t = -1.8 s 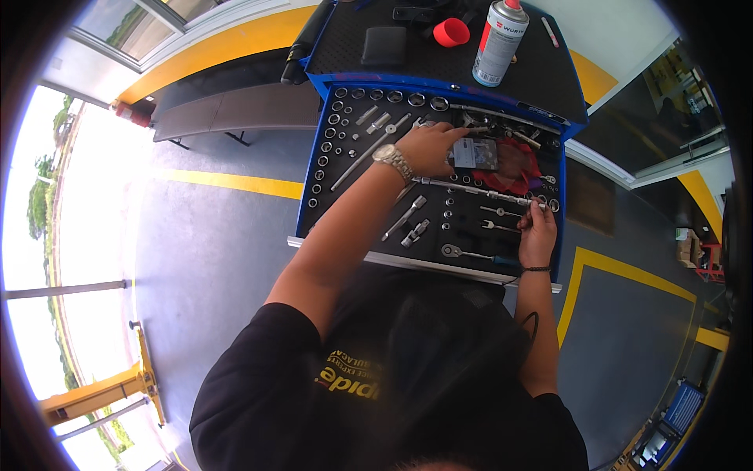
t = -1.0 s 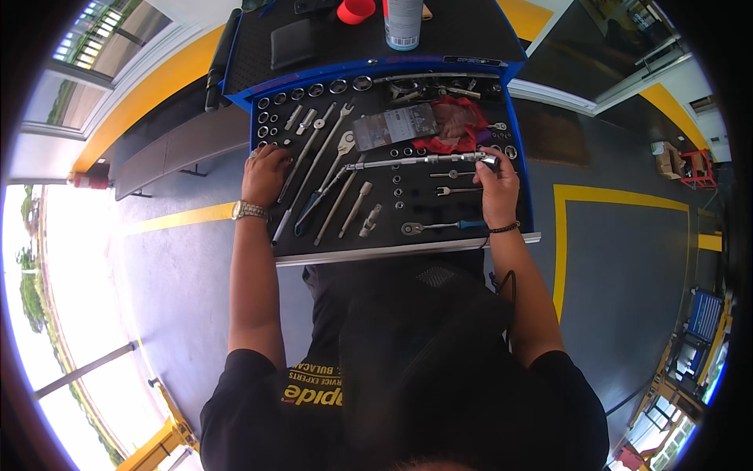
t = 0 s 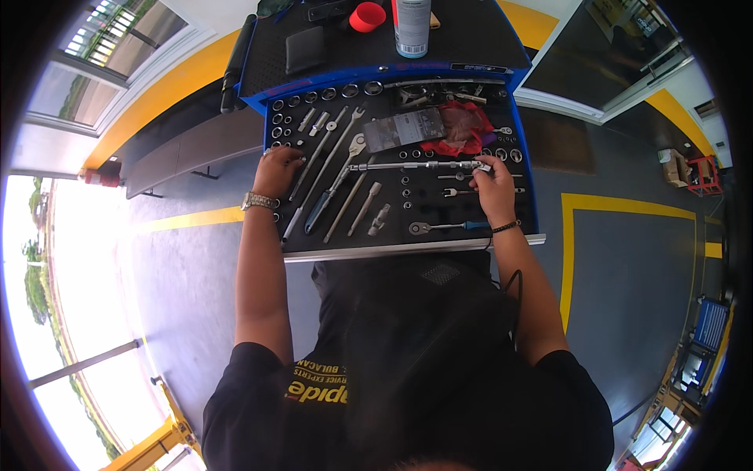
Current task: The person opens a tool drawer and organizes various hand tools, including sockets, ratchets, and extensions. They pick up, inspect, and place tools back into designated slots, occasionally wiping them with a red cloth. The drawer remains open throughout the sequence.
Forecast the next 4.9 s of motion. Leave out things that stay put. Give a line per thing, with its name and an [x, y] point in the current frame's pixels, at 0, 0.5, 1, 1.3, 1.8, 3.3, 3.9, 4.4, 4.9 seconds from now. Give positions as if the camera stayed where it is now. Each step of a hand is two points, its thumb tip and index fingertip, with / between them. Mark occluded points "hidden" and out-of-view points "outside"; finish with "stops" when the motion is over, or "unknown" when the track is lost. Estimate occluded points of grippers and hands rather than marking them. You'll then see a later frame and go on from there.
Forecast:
long jointed chrome extension bar assembly: [402, 166] [399, 169] [398, 167] [387, 168] [398, 171] [387, 172] [392, 173] [396, 171] [401, 180]
small chrome socket: hidden [298, 162] [298, 135] [447, 186] [491, 190] [487, 194] [473, 192] [487, 183] [504, 168]
chrome universal joint adapter: [480, 166] [473, 176] [466, 173] [470, 174] [482, 183] [469, 188] [461, 184] [474, 173] [486, 172]
short chrome extension bar: [455, 165] [448, 172] [442, 171] [450, 171] hidden hidden [441, 180] [450, 170] [462, 174]
left hand: [299, 162]/[299, 156] [294, 162]/[295, 156] [289, 145]/[287, 135] [438, 193]/[445, 179] [464, 185]/[471, 177] [450, 189]/[450, 175] [331, 198]/[328, 186] [314, 194]/[318, 183] [327, 201]/[322, 192]
right hand: [475, 171]/[475, 160] [476, 173]/[481, 163] [452, 194]/[453, 184] [448, 198]/[451, 183] [489, 197]/[496, 186] [480, 200]/[488, 183] [469, 198]/[470, 180] [473, 184]/[476, 169] [490, 168]/[489, 161]

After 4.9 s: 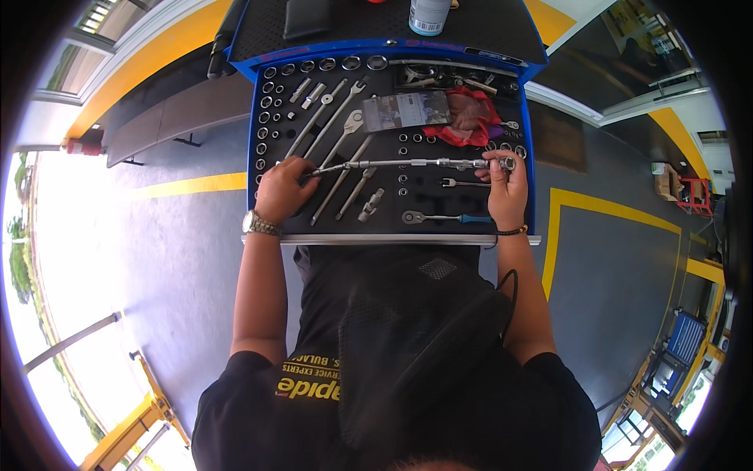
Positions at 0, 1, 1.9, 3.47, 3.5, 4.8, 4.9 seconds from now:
long jointed chrome extension bar assembly: [398, 162] [369, 170] [355, 170] [332, 163] [333, 162] [333, 193] [332, 193]
small chrome socket: [507, 162] [487, 169] [474, 172] [450, 183] stops
chrome universal joint adapter: [488, 164] [472, 171] [458, 172] [436, 179] stops
short chrome extension bar: [462, 162] [443, 171] [431, 171] [412, 174] stops
left hand: [315, 180]/[310, 169] [264, 175]/[260, 167] [236, 171]/[237, 169] [209, 180]/[219, 178] [209, 180]/[218, 179] [214, 170]/[227, 172] [215, 168]/[228, 172]
right hand: [493, 161]/[492, 153] [485, 168]/[481, 159] [469, 179]/[472, 169] [451, 195]/[451, 176] [450, 194]/[450, 176] [447, 186]/[448, 168] [445, 187]/[446, 168]

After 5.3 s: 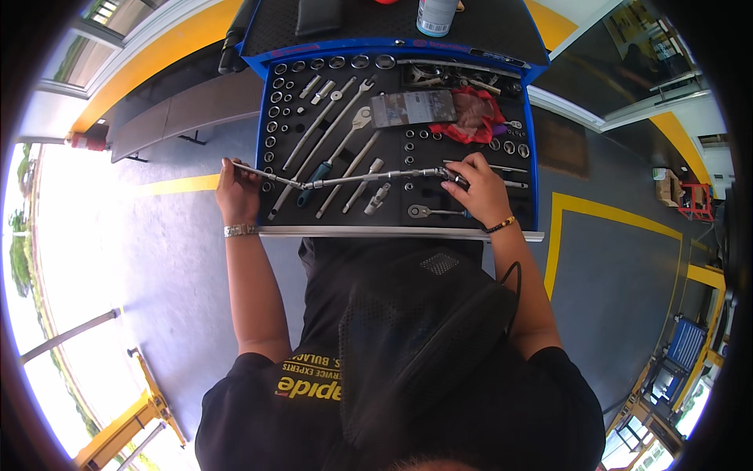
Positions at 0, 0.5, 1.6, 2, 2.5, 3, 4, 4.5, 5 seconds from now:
long jointed chrome extension bar assembly: [339, 181] [345, 155] [359, 157] stops
small chrome socket: [460, 180] [461, 182] [465, 180] [470, 176] [476, 171] [473, 174] [492, 166] [402, 139] [310, 123]
chrome universal joint adapter: [447, 174] [448, 176] [452, 175] [466, 171] [462, 171] [457, 171] hidden hidden [450, 181]
left hand: [224, 159]/[236, 163] [229, 159]/[241, 157] [350, 156]/[346, 140] [458, 183]/[456, 168] [451, 180]/[447, 167] [445, 182]/[448, 167] [454, 190]/[455, 175] [457, 192]/[465, 167] [317, 127]/[312, 123]
right hand: [446, 186]/[450, 167] [447, 187]/[451, 168] [455, 183]/[458, 170] [462, 173]/[462, 165] [474, 167]/[467, 168] [463, 176]/[458, 164] [479, 163]/[473, 155] [461, 181]/[465, 143] [454, 180]/[450, 159]

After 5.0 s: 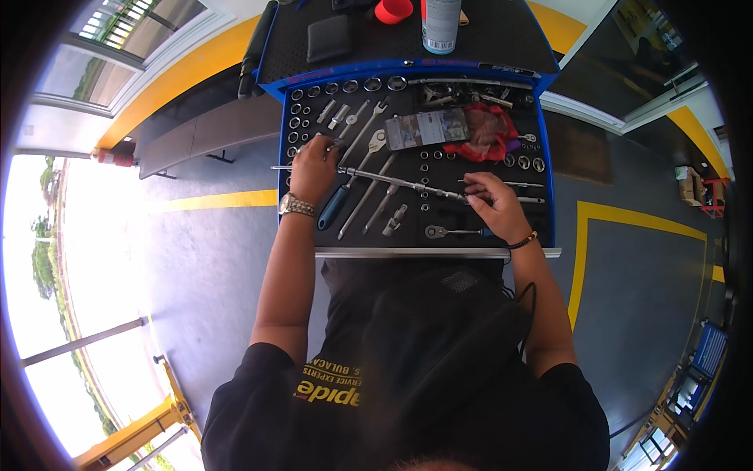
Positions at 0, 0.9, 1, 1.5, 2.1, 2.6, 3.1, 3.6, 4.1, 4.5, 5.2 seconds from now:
chrome universal joint adapter: [467, 199] [465, 199] [465, 199] [468, 200] [472, 196] [485, 197] [550, 187] [542, 221] [539, 231] stops
left hand: [337, 150]/[332, 146] [311, 149]/[314, 148] [311, 148]/[314, 147] [319, 152]/[320, 152] [432, 192]/[432, 170] [462, 206]/[468, 182] [448, 203]/[451, 187] [454, 200]/[453, 186] [456, 203]/[454, 190] stops
right hand: [471, 198]/[467, 177] [462, 210]/[461, 188] [463, 208]/[461, 188] [464, 207]/[468, 195] [464, 202]/[467, 191] [476, 198]/[475, 192] [542, 189]/[542, 174] [540, 228]/[542, 217] [546, 230]/[546, 224] [547, 239]/[549, 228] [546, 241]/[547, 229]

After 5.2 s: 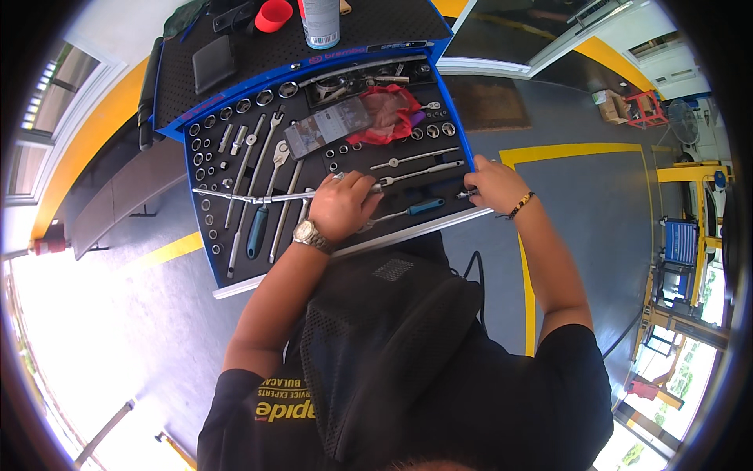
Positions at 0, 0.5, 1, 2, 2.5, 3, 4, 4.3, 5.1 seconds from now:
long jointed chrome extension bar assembly: [285, 198] [285, 198] [286, 198] [288, 199] [295, 199] [293, 207] [278, 198] [276, 199] [299, 204]
short chrome extension bar: hidden hidden hidden hidden [390, 197] [390, 204] [362, 207] [367, 206] [380, 203]
right hand: [476, 200]/[475, 188] [473, 199]/[472, 191] [471, 199]/[470, 192] [475, 192]/[474, 169] [405, 200]/[406, 175] [381, 209]/[382, 202] [373, 210]/[374, 200] [373, 212]/[366, 205] [385, 176]/[385, 176]

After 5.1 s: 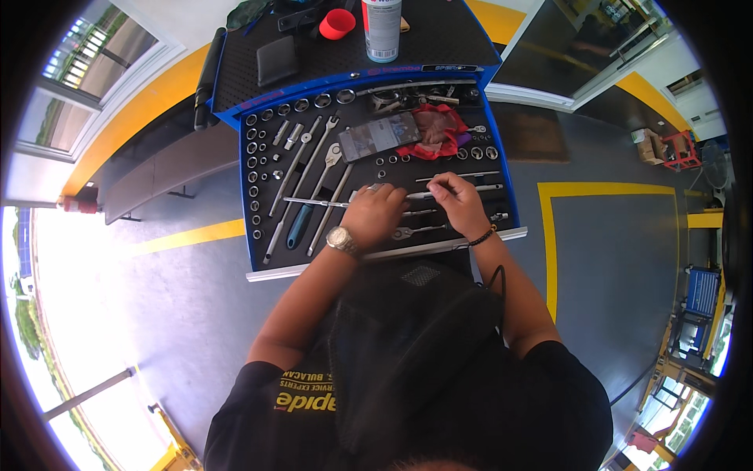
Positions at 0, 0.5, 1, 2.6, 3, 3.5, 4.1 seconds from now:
medium chrome extension bar: [419, 195] [435, 195] [450, 192] [440, 215] [419, 225] [456, 193] [485, 201]
left hand: [405, 209]/[404, 197] [418, 208]/[411, 197] [420, 209]/[403, 209] [407, 226]/[405, 209] [410, 235]/[410, 222] [398, 207]/[389, 201] [394, 204]/[394, 196]
right hand: [428, 190]/[428, 190] [439, 192]/[437, 193] [471, 182]/[469, 182] [470, 213]/[466, 209] [421, 229]/[413, 225] [457, 198]/[451, 186] [507, 183]/[505, 184]

